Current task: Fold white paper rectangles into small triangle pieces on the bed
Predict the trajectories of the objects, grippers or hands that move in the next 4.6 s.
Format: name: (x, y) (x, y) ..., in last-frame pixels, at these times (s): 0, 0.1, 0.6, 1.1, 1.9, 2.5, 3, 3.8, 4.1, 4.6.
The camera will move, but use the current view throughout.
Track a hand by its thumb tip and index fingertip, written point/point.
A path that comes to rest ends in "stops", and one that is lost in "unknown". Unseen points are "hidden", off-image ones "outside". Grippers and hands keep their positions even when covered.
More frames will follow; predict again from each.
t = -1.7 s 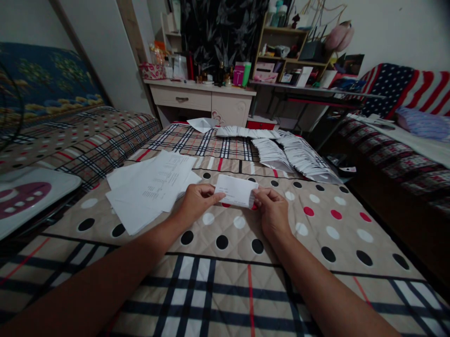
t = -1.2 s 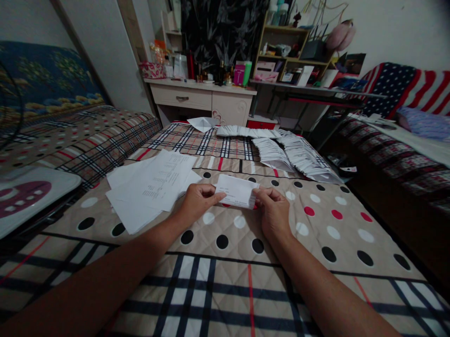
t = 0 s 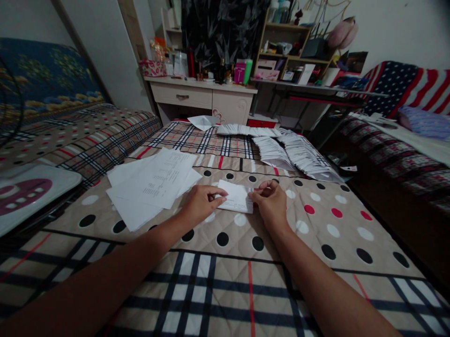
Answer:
small folded white paper: (236, 197) (235, 197) (233, 198) (235, 199) (237, 196) (239, 177) (241, 177) (236, 204) (237, 200) (232, 189)
left hand: (225, 198)/(227, 195) (224, 199)/(226, 195) (224, 201)/(229, 193) (236, 205)/(229, 193) (241, 204)/(228, 188) (236, 186)/(231, 189) (236, 184)/(232, 188) (232, 187)/(226, 198) (224, 179)/(220, 195) (217, 173)/(217, 187)
right hand: (250, 192)/(261, 188) (249, 193)/(260, 188) (251, 195)/(257, 190) (252, 195)/(254, 190) (239, 205)/(250, 187) (245, 190)/(255, 183) (244, 189)/(242, 194) (245, 190)/(247, 199) (264, 183)/(254, 204) (247, 191)/(252, 192)

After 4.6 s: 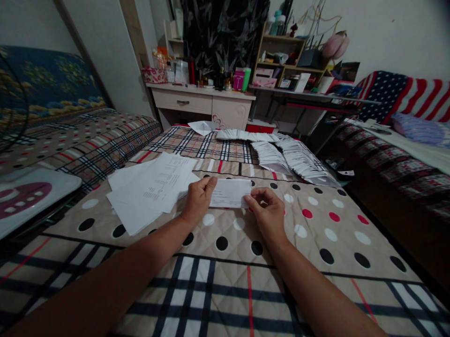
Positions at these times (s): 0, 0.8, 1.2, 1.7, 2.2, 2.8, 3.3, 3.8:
small folded white paper: (231, 193) (238, 188) (237, 190) (237, 188) stops
left hand: (216, 177)/(216, 191) (230, 201)/(234, 206) (223, 204)/(232, 210) (226, 208)/(234, 210) (229, 201)/(230, 202) (228, 198)/(221, 201) (227, 199)/(223, 201) (226, 196)/(219, 200)
right hand: (246, 195)/(251, 196) (251, 200)/(248, 186) (250, 198)/(248, 197) (248, 201)/(247, 201) stops

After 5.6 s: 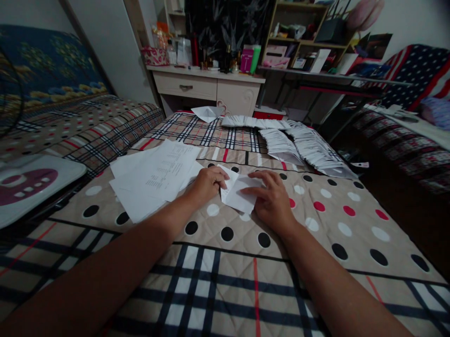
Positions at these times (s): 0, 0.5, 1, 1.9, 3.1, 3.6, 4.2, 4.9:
small folded white paper: (238, 189) (234, 187) (232, 184) (232, 182) (231, 181) (232, 180) (236, 182) (237, 184)
left hand: (217, 182)/(227, 190) (222, 195)/(227, 195) (227, 197)/(226, 198) (232, 200)/(224, 199) (229, 199)/(232, 186) (230, 199)/(235, 187) (230, 199)/(235, 187) (236, 183)/(231, 168)
right hand: (259, 197)/(242, 190) (253, 208)/(234, 203) (243, 197)/(239, 198) (238, 186)/(241, 187) (238, 185)/(242, 186) (239, 184)/(241, 185) (216, 226)/(235, 192) (219, 223)/(237, 193)

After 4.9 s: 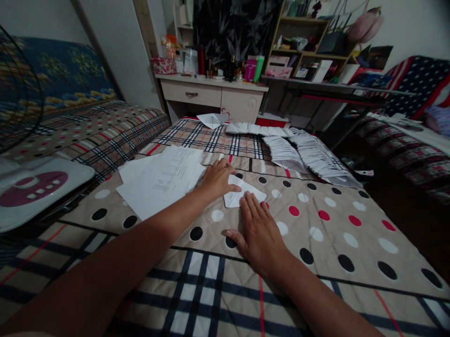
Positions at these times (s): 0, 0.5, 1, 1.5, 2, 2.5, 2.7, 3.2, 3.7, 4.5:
left hand: (240, 190)/(235, 174) (236, 194)/(229, 182) (221, 184)/(227, 179) (231, 192)/(234, 182) (232, 193)/(235, 182) (232, 192)/(234, 183) (233, 192)/(232, 188) (224, 190)/(231, 194) (229, 195)/(229, 186) (233, 176)/(226, 172)
right hand: (223, 230)/(241, 199) (248, 202)/(249, 203) (256, 195)/(251, 185) (245, 195)/(250, 185) (247, 196)/(252, 188) (248, 196)/(249, 188) (249, 196)/(249, 192) (254, 200)/(246, 198) (247, 198)/(256, 187) (249, 193)/(252, 192)

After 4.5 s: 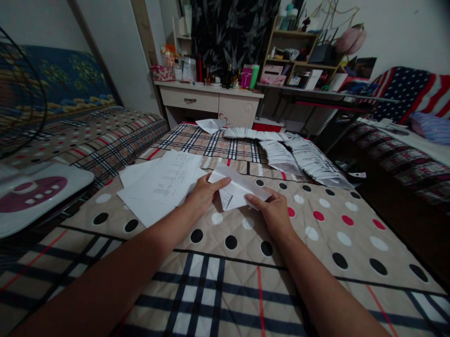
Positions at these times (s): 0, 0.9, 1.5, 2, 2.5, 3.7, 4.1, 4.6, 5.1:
small folded white paper: (237, 188) (232, 192) (231, 193) (226, 194) (247, 179) (234, 188) (235, 205) (234, 207) (233, 209)
left hand: (232, 180)/(226, 175) (233, 180)/(228, 183) (225, 175)/(221, 184) (218, 168)/(214, 183) (238, 180)/(233, 181) unknown
right hand: (247, 195)/(250, 195) (239, 200)/(245, 204) (241, 200)/(244, 206) (236, 206)/(242, 211) (247, 192)/(245, 192) (246, 201)/(247, 200) (245, 211)/(248, 209) (249, 201)/(247, 198) (254, 203)/(248, 204)

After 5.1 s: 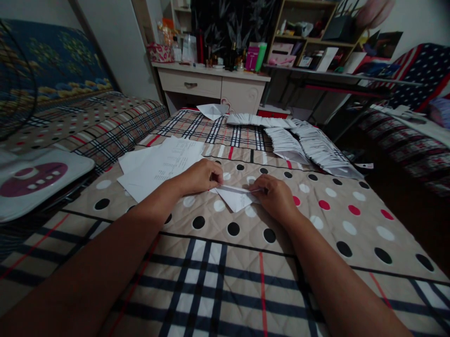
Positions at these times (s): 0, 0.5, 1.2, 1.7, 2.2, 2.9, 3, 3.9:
small folded white paper: (236, 197) (237, 197) (236, 198) (237, 198) (237, 200) (237, 196) (239, 194) (235, 186)
left hand: (216, 185)/(222, 187) (213, 185)/(222, 189) (215, 186)/(218, 190) (219, 188)/(219, 192) (232, 191)/(221, 190) (233, 188)/(228, 184) (236, 186)/(229, 181) (245, 177)/(239, 171)
right hand: (257, 191)/(251, 192) (258, 191)/(257, 190) (262, 198)/(255, 199) (262, 198)/(255, 199) (249, 193)/(255, 194) (247, 190)/(251, 191) (248, 187)/(249, 188) (247, 182)/(249, 189)

